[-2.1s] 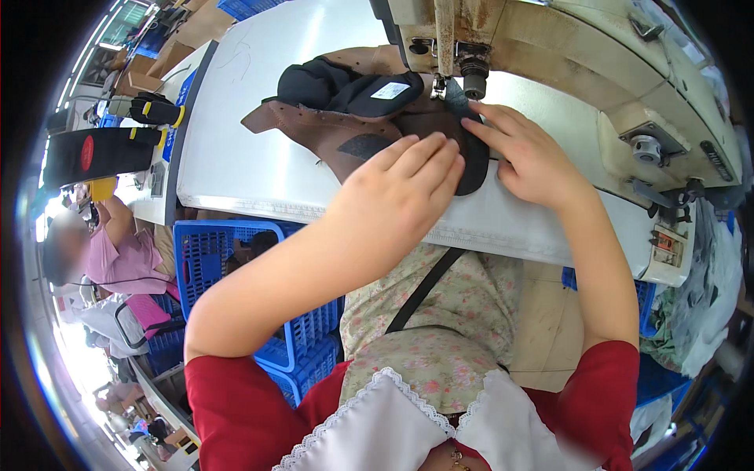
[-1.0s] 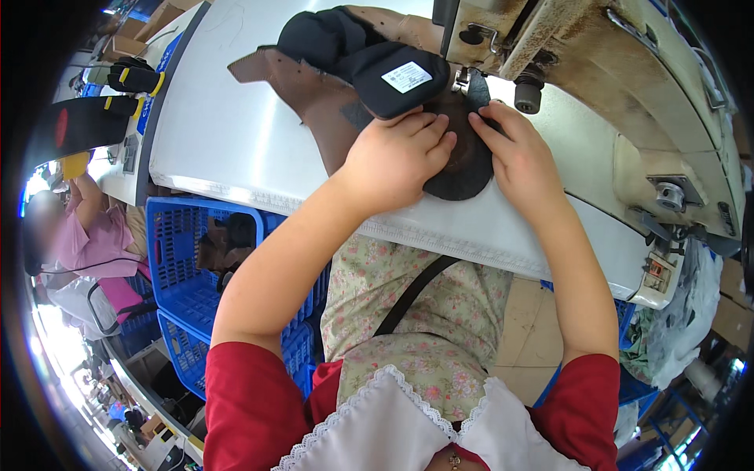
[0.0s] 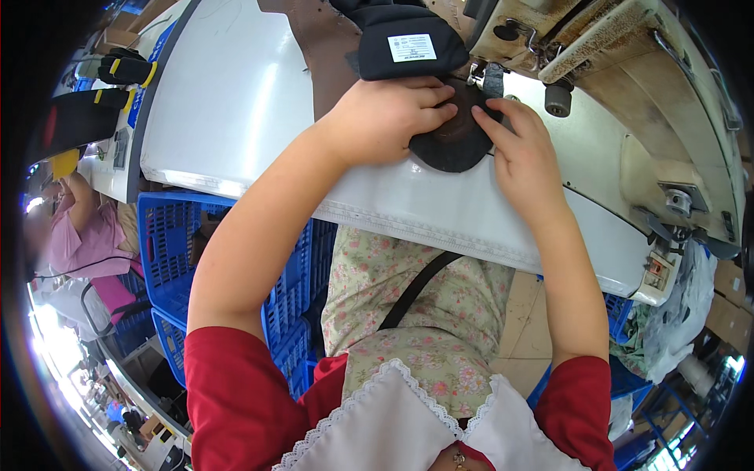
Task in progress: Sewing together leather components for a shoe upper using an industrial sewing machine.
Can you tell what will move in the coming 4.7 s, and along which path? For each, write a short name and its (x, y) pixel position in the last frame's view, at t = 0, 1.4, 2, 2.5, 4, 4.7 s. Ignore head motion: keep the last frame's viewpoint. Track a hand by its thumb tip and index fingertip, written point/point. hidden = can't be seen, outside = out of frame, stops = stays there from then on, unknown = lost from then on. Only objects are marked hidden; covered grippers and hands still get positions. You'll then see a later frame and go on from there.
brown leather shoe upper with black lining: (383, 65) (390, 42) (389, 40) (388, 38) (380, 47) (377, 40)
left hand: (401, 126)/(453, 106) (390, 108)/(444, 87) (392, 108)/(443, 89) (391, 109)/(443, 90) (380, 108)/(426, 87) (393, 111)/(431, 86)
right hand: (503, 142)/(479, 112) (484, 141)/(470, 107) (483, 139)/(472, 107) (484, 140)/(471, 107) (741, 244)/(733, 230) (665, 279)/(661, 271)

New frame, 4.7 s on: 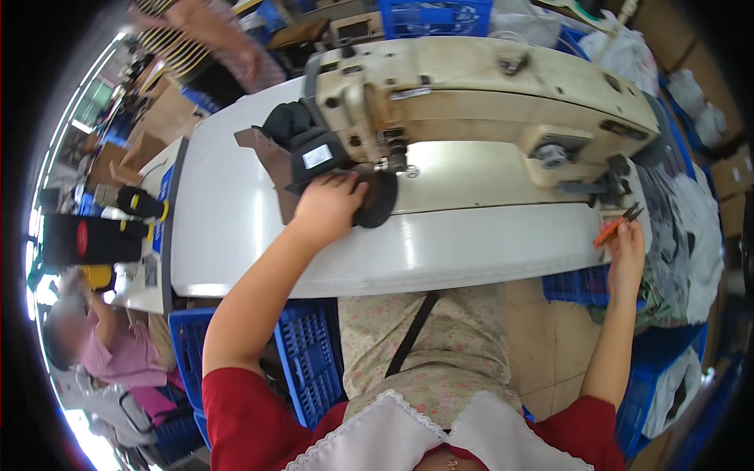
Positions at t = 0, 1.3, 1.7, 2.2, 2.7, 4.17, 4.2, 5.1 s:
brown leather shoe upper with black lining: (316, 165) (265, 191) (263, 197) (264, 193) (261, 190) (247, 176) stops
orange thread snips: (616, 226) (388, 208) (335, 202) (329, 196) (332, 190) (317, 164) (317, 164) (327, 177)
left hand: (343, 210)/(362, 184) (292, 240)/(304, 211) (291, 243)/(302, 212) (294, 241)/(304, 209) (293, 242)/(304, 207) (246, 208)/(254, 205) stops
right hand: (620, 223)/(614, 219) (383, 220)/(387, 200) (338, 211)/(343, 195) (332, 203)/(337, 189) (336, 199)/(340, 189) (326, 174)/(333, 164) (326, 174)/(333, 164) (332, 185)/(340, 174)

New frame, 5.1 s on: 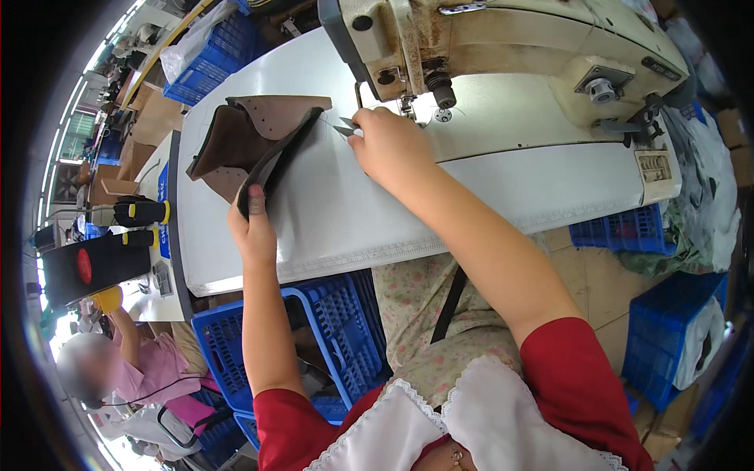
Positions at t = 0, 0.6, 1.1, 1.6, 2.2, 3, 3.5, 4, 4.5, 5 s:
brown leather shoe upper with black lining: (250, 144) (259, 145) (282, 177) (315, 188) (316, 192) (306, 198) (329, 200) (333, 190) (335, 187) (334, 193)
orange thread snips: (351, 130) (406, 180) (649, 168) stops
left hand: (253, 184)/(263, 182) (265, 180)/(269, 165) (320, 223)/(318, 170) (406, 206)/(383, 166) (301, 267)/(318, 228) (313, 265)/(307, 228) (359, 271)/(356, 226) (387, 239)/(386, 206) (433, 309)/(419, 286) (347, 136)/(334, 113)
right hand: (354, 141)/(361, 128) (403, 193)/(401, 171) (649, 177)/(645, 166) (407, 194)/(406, 157) (406, 161)/(397, 132) (349, 200)/(345, 155) (388, 175)/(360, 148) (388, 168)/(367, 142) (395, 200)/(391, 180) (392, 209)/(382, 186)

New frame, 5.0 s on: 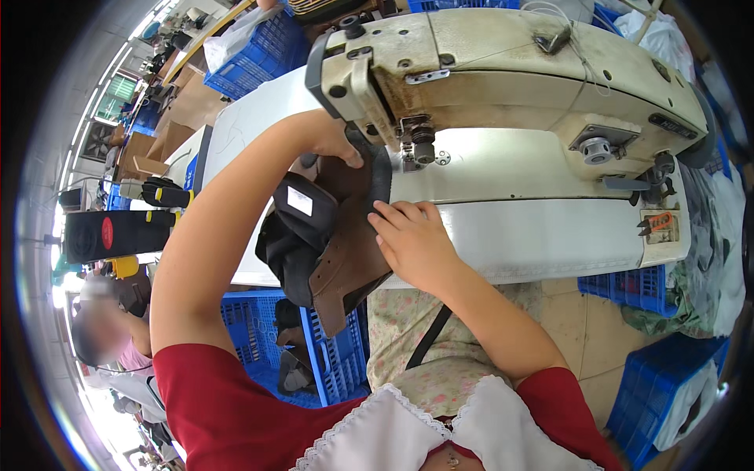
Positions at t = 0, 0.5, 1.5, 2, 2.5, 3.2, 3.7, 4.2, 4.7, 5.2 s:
brown leather shoe upper with black lining: (332, 218) (351, 219) (358, 208) (351, 210) (350, 206) (348, 195) (345, 178) (350, 189) (354, 188) (357, 189)
left hand: (351, 167)/(344, 141) (373, 136)/(377, 125) (393, 119)/(400, 107) (318, 146)/(324, 128) (405, 247)/(402, 206) (389, 235)/(393, 206) (381, 219)/(382, 199) (392, 223)/(386, 204) (387, 235)/(396, 208) (379, 244)/(397, 218)
right hand: (380, 240)/(375, 218) (410, 227)/(406, 200) (415, 212)/(412, 184) (415, 211)/(411, 183) (415, 204)/(411, 182) (441, 218)/(424, 196) (437, 210)/(419, 194) (433, 227)/(420, 208) (435, 192)/(413, 182) (442, 199)/(424, 186)

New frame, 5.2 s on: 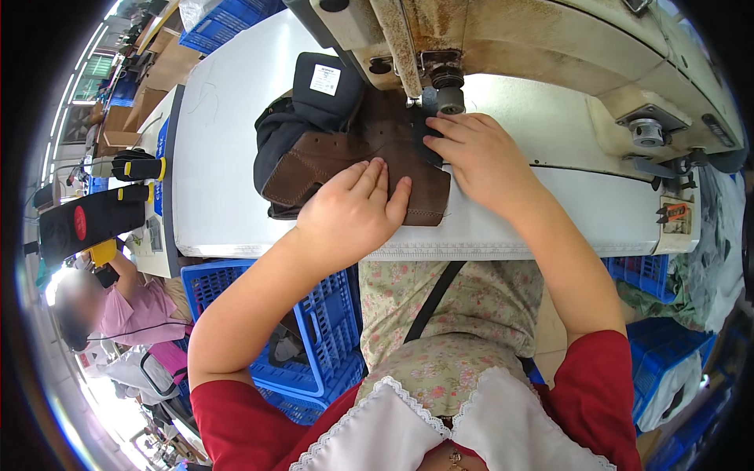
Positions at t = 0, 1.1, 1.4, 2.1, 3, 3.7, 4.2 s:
brown leather shoe upper with black lining: (350, 144) (354, 137) (354, 136) (355, 138) (352, 152) (358, 168) (363, 165)
right hand: (452, 157)/(432, 141) (461, 137)/(440, 119) (461, 138)/(441, 119) (439, 143)/(433, 120) (411, 157)/(410, 131) (411, 157)/(412, 133) (421, 152)/(421, 132)

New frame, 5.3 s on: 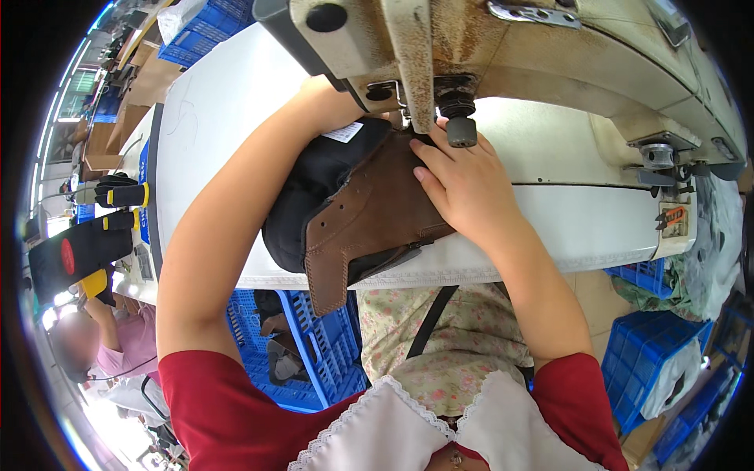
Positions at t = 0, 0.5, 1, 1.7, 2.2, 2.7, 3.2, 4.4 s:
brown leather shoe upper with black lining: (357, 198) (359, 200) (361, 197) (356, 165) (345, 174) (346, 169) (344, 166) (337, 145)
left hand: (396, 122)/(400, 80) (389, 112)/(389, 79) (389, 102)/(391, 74) (401, 267)/(416, 216) (409, 215)/(412, 176) (402, 227)/(414, 188) (403, 227)/(415, 188) (405, 198)/(414, 162)
right hand: (421, 171)/(421, 145) (424, 171)/(423, 151) (425, 171)/(424, 150) (450, 150)/(438, 142) (443, 150)/(427, 137) (442, 157)/(426, 149) (443, 159)/(427, 148) (450, 140)/(431, 125)

